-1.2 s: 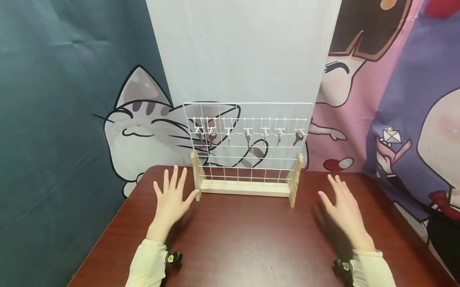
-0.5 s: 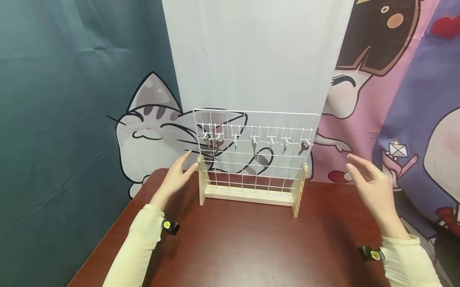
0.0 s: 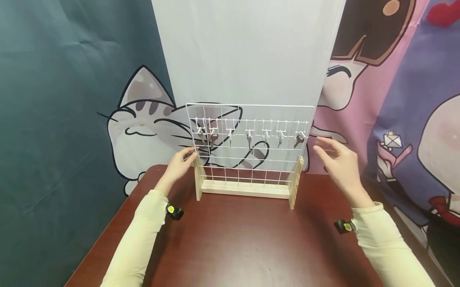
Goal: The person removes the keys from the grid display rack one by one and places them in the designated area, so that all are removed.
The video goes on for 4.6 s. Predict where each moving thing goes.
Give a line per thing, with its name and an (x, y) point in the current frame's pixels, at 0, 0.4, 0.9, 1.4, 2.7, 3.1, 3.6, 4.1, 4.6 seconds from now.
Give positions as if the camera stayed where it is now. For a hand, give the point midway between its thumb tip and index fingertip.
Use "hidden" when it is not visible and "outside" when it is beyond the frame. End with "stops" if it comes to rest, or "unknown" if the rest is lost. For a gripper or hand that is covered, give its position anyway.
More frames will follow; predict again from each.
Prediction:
silver key with ring: (299, 140) (299, 140) (298, 142) (299, 145) (311, 143) (299, 149) (265, 162) (232, 178) (210, 202)
right hand: (317, 143) (305, 140) (303, 136) (303, 138) (317, 136) (303, 143) (267, 156) (234, 172) (209, 198)

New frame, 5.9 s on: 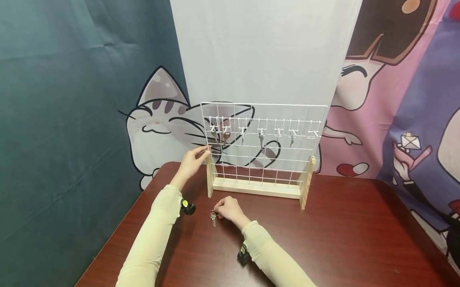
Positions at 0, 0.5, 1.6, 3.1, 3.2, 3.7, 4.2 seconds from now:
right hand: (214, 212) (212, 218) (245, 209) (298, 148) (296, 146) (293, 139) (293, 138)

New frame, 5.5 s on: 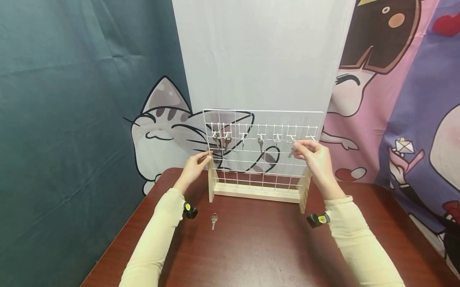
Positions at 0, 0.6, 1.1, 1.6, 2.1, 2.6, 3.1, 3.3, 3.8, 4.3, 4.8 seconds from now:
silver key with ring: (292, 150) (287, 154) (275, 162) (258, 175) (246, 186) (236, 195) (230, 207) (228, 213) (225, 219) stops
right hand: (294, 143) (289, 148) (276, 157) (257, 171) (246, 181) (238, 192) (231, 204) (228, 209) (224, 215) (222, 216) (220, 218)

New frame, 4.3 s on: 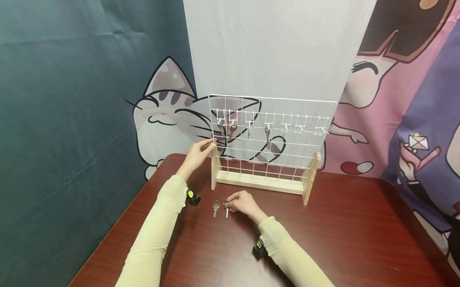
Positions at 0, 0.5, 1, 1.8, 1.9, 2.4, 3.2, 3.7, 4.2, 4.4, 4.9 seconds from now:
right hand: (225, 205) (223, 207) (225, 209) (224, 208) (224, 209) (224, 209) (260, 178) (290, 143) (285, 134) stops

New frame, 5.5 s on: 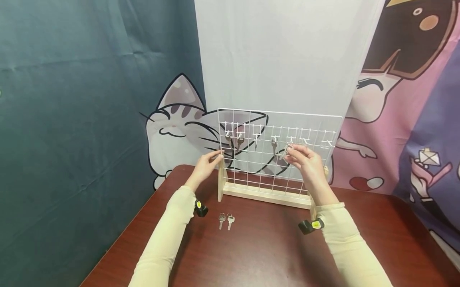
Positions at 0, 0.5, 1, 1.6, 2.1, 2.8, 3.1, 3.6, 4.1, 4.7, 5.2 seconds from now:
silver key with ring: (284, 151) (283, 158) (264, 189) (254, 214) (245, 219) (239, 221) stops
right hand: (289, 148) (285, 154) (264, 183) (254, 208) (246, 216) (240, 217) stops

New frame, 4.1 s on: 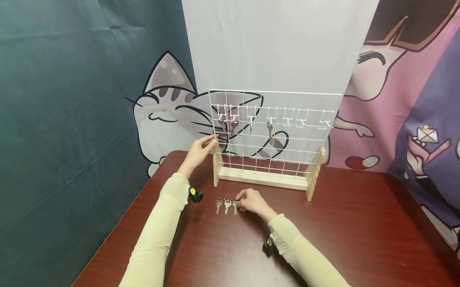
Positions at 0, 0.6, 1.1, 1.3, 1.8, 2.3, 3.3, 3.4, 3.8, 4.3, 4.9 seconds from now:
silver key with ring: (270, 128) (270, 128) (270, 128) (270, 128) (270, 128) (270, 128) (270, 129) (270, 130) (268, 132) (268, 136) (267, 146)
right hand: (235, 205) (235, 205) (234, 206) (234, 206) (240, 202) (260, 177) (270, 129) (269, 128) (271, 127) (270, 129) (267, 138)

